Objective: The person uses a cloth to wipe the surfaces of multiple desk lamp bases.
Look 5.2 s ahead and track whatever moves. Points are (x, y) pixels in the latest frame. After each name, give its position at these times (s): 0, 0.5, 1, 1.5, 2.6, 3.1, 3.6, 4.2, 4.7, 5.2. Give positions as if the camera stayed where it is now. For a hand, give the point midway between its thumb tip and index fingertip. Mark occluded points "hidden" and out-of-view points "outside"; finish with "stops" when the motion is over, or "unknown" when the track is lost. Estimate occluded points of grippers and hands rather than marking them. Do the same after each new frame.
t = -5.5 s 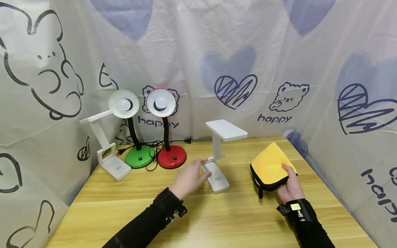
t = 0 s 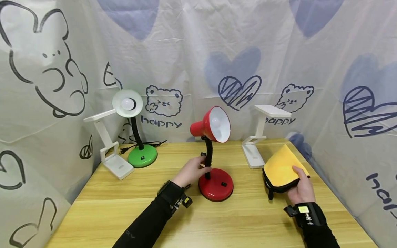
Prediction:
yellow cloth with black trim: hidden (269, 171) (233, 182) (213, 184) (217, 166) (220, 161) (222, 173) (207, 179) (221, 183) (218, 166)

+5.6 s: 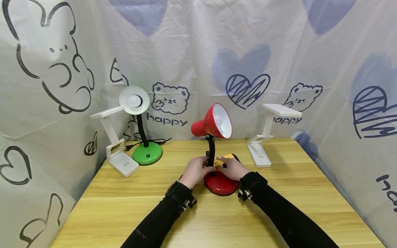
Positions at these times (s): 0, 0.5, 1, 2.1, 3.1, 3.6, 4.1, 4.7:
yellow cloth with black trim: (220, 162) (229, 174) (211, 181) (221, 162) (213, 181) (228, 186) (225, 167) (222, 162)
right hand: (216, 163) (224, 184) (203, 197) (218, 163) (204, 196) (228, 189) (223, 168) (217, 164)

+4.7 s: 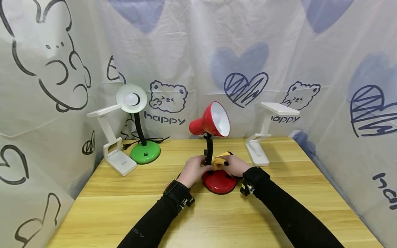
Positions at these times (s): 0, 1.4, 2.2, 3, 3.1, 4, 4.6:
yellow cloth with black trim: (220, 161) (211, 183) (219, 164) (225, 173) (220, 179) (224, 179) (220, 161)
right hand: (215, 163) (207, 191) (218, 164) (221, 183) (217, 190) (223, 183) (218, 162)

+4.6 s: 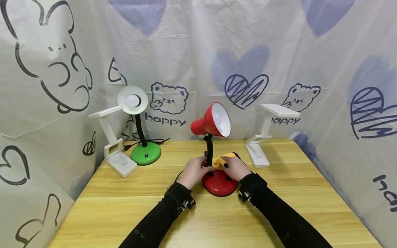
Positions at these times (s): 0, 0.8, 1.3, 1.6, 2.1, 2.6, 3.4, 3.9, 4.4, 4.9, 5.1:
yellow cloth with black trim: (220, 162) (210, 181) (217, 184) (224, 175) (217, 163) (218, 162) (235, 184) (210, 184) (212, 178) (233, 189) (237, 183)
right hand: (219, 163) (203, 198) (215, 192) (223, 180) (214, 163) (213, 164) (233, 192) (206, 199) (201, 196) (230, 197) (235, 186)

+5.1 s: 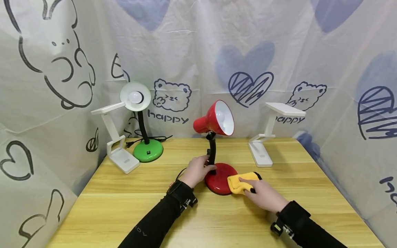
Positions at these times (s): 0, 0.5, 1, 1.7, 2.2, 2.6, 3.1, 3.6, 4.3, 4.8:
yellow cloth with black trim: (240, 183) (223, 162) (220, 157) (239, 184) (215, 191) (205, 187) (224, 192) (238, 183) (224, 156) (230, 161)
right hand: (238, 185) (221, 160) (216, 158) (240, 185) (213, 195) (203, 190) (222, 201) (238, 188) (225, 157) (213, 156)

